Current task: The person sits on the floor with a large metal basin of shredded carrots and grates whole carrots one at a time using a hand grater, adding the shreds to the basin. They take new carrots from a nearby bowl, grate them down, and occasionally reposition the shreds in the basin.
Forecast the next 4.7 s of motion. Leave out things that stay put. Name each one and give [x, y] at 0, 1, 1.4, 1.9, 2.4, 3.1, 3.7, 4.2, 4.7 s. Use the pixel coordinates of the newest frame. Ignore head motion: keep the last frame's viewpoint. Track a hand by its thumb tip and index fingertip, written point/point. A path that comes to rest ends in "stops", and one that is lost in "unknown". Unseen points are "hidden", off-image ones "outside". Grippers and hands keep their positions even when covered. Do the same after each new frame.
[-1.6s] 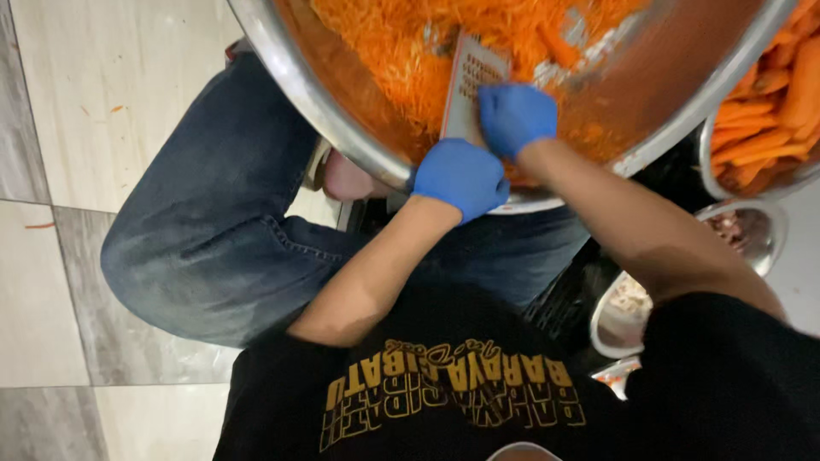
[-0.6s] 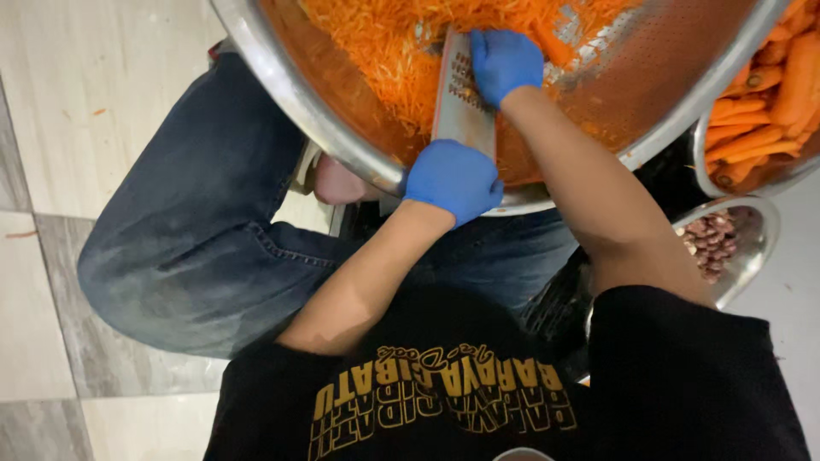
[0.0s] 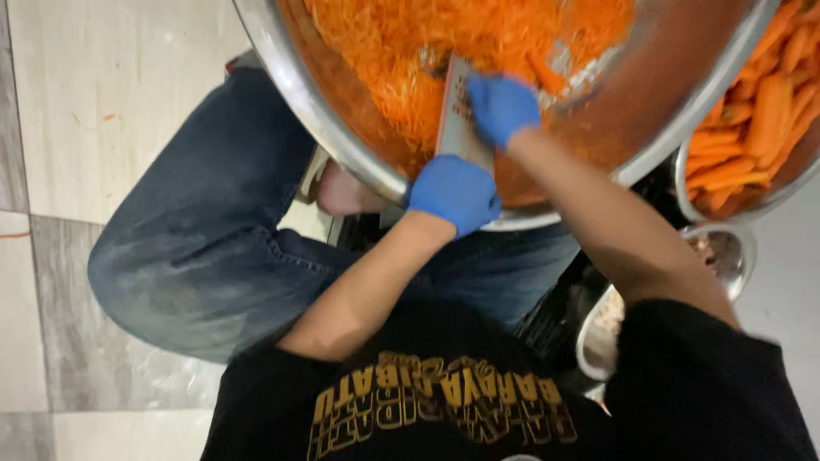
small peeled carrot: [546, 74] [546, 74] [546, 74] [546, 74] [546, 74] [546, 74] [541, 60] [504, 163] [510, 121]
left hand: [492, 200]/[473, 200] [494, 200]/[476, 200] [492, 201]/[475, 199] [491, 201]/[471, 200] [492, 190]/[476, 184] [498, 182]/[476, 180] [494, 185]/[469, 184] [502, 201]/[483, 197] [501, 195]/[483, 193]
right hand: [465, 75]/[474, 92] [464, 101]/[470, 111] [460, 90]/[469, 102] [466, 76]/[476, 90] [467, 48]/[485, 64] outside [532, 69]/[522, 47] [515, 181]/[499, 135] [523, 139]/[510, 107]

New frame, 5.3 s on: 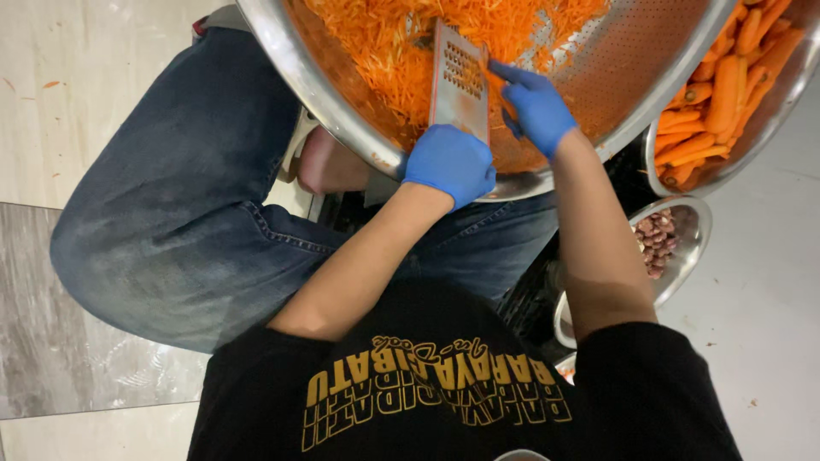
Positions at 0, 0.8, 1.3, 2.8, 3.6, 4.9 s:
small peeled carrot: [495, 77] [493, 119] [497, 74] [487, 113] hidden hidden
left hand: [487, 170]/[468, 169] [488, 170]/[470, 169] [489, 169]/[471, 168] [486, 173]/[474, 172] [491, 174]/[483, 177] [485, 174]/[476, 175]
right hand: [506, 99]/[486, 72] [503, 119]/[483, 104] [498, 86]/[487, 66] [482, 103]/[489, 92] [477, 47]/[481, 42] [467, 94]/[476, 92]

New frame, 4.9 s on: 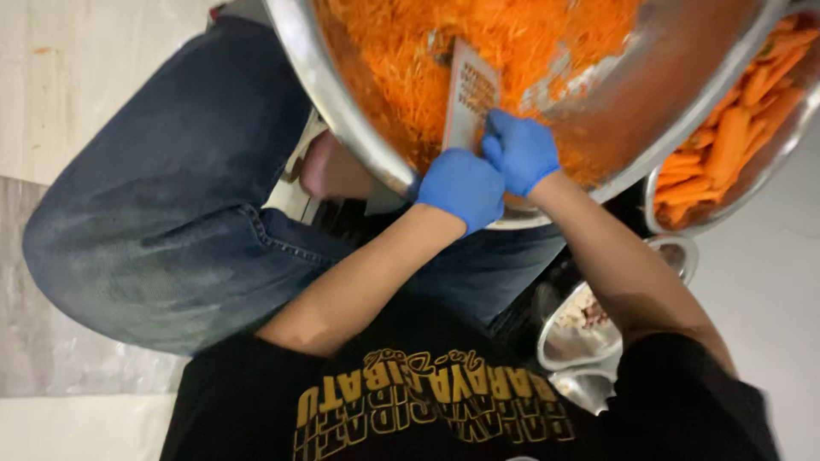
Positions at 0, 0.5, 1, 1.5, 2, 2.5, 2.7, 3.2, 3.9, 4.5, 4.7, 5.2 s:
right hand: [479, 113]/[487, 111] [480, 98]/[484, 100] [473, 111]/[475, 106] [479, 104]/[487, 107] [478, 105]/[484, 118] [470, 115]/[479, 128] [479, 69]/[484, 88] [473, 88]/[478, 102] [476, 96]/[484, 114] [484, 70]/[490, 88] [471, 87]/[479, 105] [469, 94]/[476, 109]

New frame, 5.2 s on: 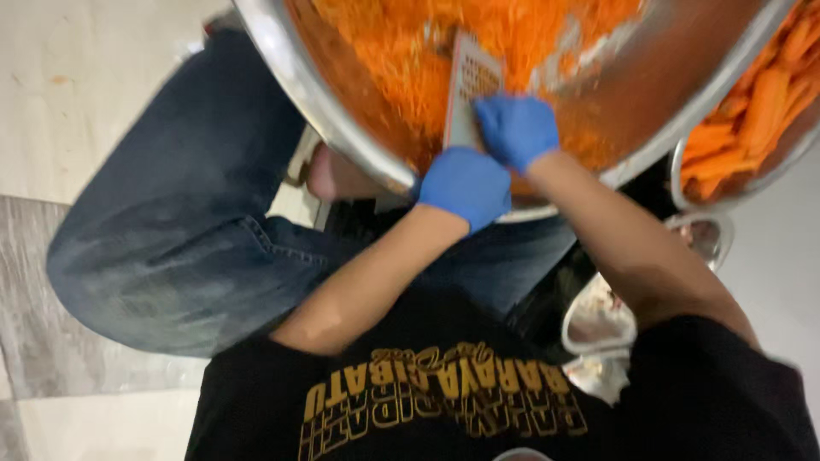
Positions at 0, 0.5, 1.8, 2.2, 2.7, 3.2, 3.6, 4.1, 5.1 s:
flat metal hand grater: [470, 100] [466, 98] [483, 99] [466, 115] [586, 171] [586, 171] [509, 71] [577, 113] [446, 120]
pile of shredded carrot: [455, 32] [455, 32] [455, 32] [455, 32] [455, 32] [455, 32] [455, 32] [455, 32] [490, 8]
left hand: [498, 193]/[485, 192] [495, 191]/[485, 191] [506, 177]/[478, 167] [486, 146]/[451, 135] [560, 230]/[589, 209] [498, 230]/[495, 206] [408, 56]/[389, 16] [504, 120]/[579, 58] [422, 224]/[408, 209]

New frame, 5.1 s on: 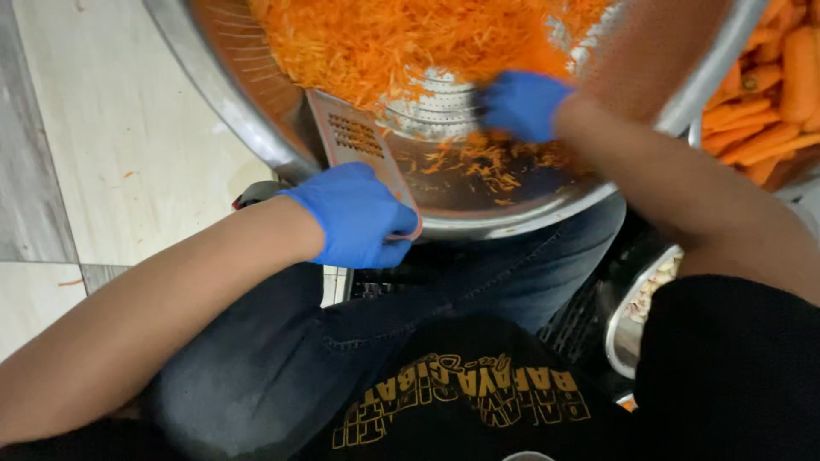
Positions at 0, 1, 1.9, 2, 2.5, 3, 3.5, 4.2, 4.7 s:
flat metal hand grater: [360, 151] [372, 164] [429, 153] [422, 160] [404, 128] [411, 126] [413, 131] [398, 130] [393, 130]
peeled carrot: hidden hidden hidden hidden hidden hidden [461, 138] [452, 113] [468, 140]
pile of shredded carrot: [423, 36] [438, 36] [472, 11] stops
left hand: [394, 249]/[382, 236] [403, 249]/[403, 235] [387, 213]/[377, 208] [387, 235]/[374, 228] [359, 224]/[352, 216] [420, 214]/[424, 203] [439, 223]/[437, 208] [449, 222]/[446, 217] [447, 222]/[444, 219]
right hand: [507, 146]/[476, 129] [541, 67]/[546, 56] [746, 108]/[759, 112] [755, 135]/[766, 136] [689, 131]/[713, 138] [785, 119]/outside [463, 156]/[477, 91] [448, 128]/[447, 89] [468, 154]/[460, 119]

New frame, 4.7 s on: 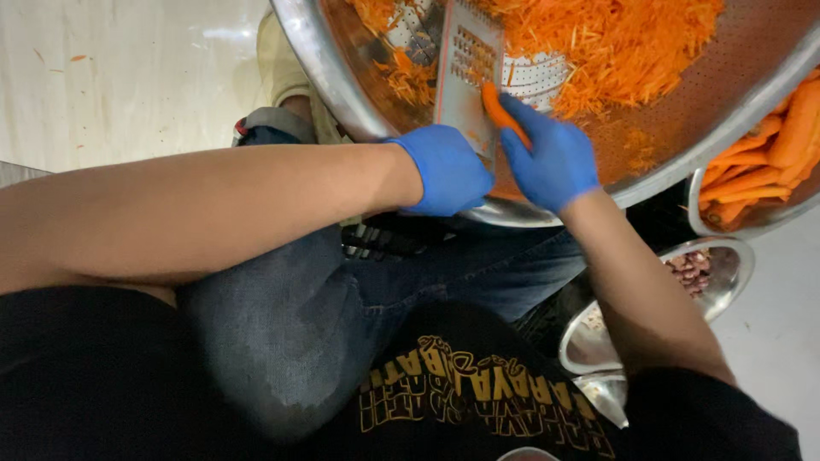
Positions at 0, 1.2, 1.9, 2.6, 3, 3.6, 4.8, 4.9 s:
peeled carrot: [504, 115] [503, 66] [497, 76] [508, 86] [501, 52] [492, 111] [489, 54] [498, 39]
left hand: [464, 197]/[458, 193] [474, 194]/[475, 179] [474, 198]/[464, 187] [479, 197]/[472, 182] [473, 193]/[469, 178] [475, 188]/[460, 181] [472, 189]/[467, 168] [473, 191]/[465, 173]
right hand: [501, 130]/[501, 90] [498, 84]/[496, 41] [494, 90]/[496, 53] [511, 96]/[504, 65] [497, 67]/[500, 35] [498, 114]/[493, 84] [492, 69]/[506, 40] [485, 58]/[499, 27]

